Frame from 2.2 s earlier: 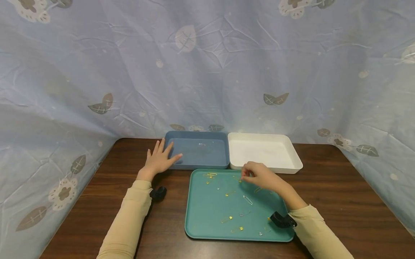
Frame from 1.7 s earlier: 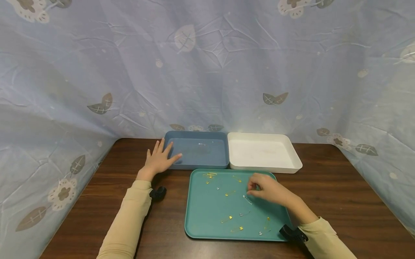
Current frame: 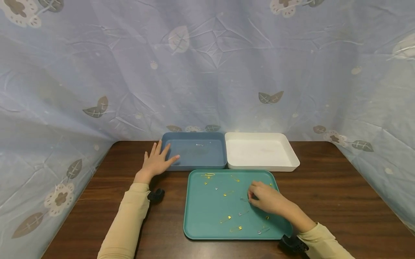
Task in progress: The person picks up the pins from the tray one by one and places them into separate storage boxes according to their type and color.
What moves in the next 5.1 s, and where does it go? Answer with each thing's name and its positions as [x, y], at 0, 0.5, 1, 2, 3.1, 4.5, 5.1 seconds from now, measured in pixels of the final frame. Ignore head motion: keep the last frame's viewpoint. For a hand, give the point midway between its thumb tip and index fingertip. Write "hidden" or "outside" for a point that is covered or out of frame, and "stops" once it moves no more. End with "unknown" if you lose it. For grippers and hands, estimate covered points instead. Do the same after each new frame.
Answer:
silver safety pin: [244, 200] [244, 192] [243, 185] [224, 166] hidden hidden hidden
right hand: [249, 200] [249, 190] [246, 183] [228, 164] [201, 143] [188, 133] [192, 137]

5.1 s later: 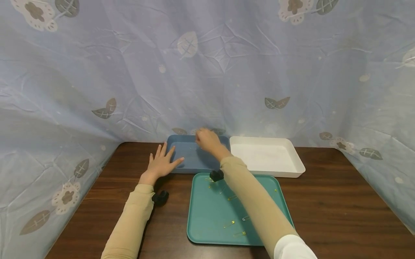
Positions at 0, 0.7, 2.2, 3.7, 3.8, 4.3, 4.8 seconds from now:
silver safety pin: [222, 194] [222, 194] [222, 194] [221, 191] [220, 190] [220, 190] [218, 184]
right hand: [197, 140] [199, 147] [222, 176] [226, 189] [226, 189] [225, 189] [223, 182]

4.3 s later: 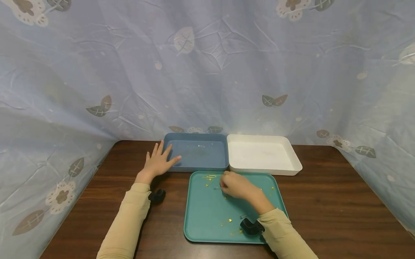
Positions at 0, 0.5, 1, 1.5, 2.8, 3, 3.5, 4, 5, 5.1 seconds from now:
silver safety pin: [217, 189] [216, 183] [211, 172] [209, 164] [196, 146] [194, 146] [187, 146] [183, 144] [184, 151] [184, 151]
right hand: [223, 188] [220, 180] [217, 171] [213, 162] [201, 146] [198, 145] [191, 144] [187, 143] [189, 149] [189, 150]

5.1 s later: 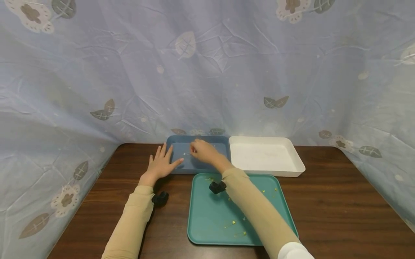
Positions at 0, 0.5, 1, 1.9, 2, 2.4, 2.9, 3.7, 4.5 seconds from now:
silver safety pin: [247, 218] [247, 218] [247, 218] [247, 218] [247, 218] [247, 218] [247, 218] [244, 217] [237, 207]
right hand: [192, 152] [199, 161] [210, 168] [236, 186] [239, 188] [246, 200] [249, 213] [249, 215] [243, 205]

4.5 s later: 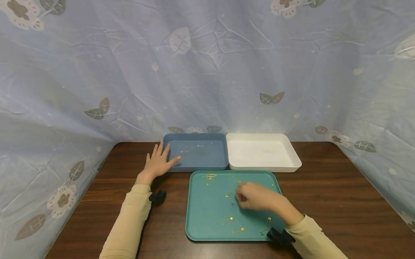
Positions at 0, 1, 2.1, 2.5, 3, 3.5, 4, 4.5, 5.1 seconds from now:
silver safety pin: [235, 204] [222, 180] [207, 158] [204, 153] [202, 150] stops
right hand: [241, 202] [226, 179] [210, 156] [207, 152] [204, 148] [202, 145] [205, 143] [214, 148] [230, 160]

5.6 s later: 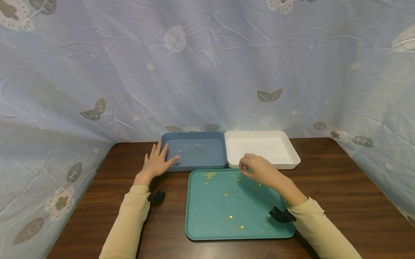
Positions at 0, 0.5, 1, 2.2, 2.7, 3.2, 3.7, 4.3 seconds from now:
silver safety pin: [265, 230] [265, 230] [265, 230] [265, 230] [263, 230] [262, 226] [257, 212] [248, 197]
right hand: [241, 172] [250, 187] [258, 202] [267, 228] [267, 228] [266, 224] [261, 211] [251, 195]

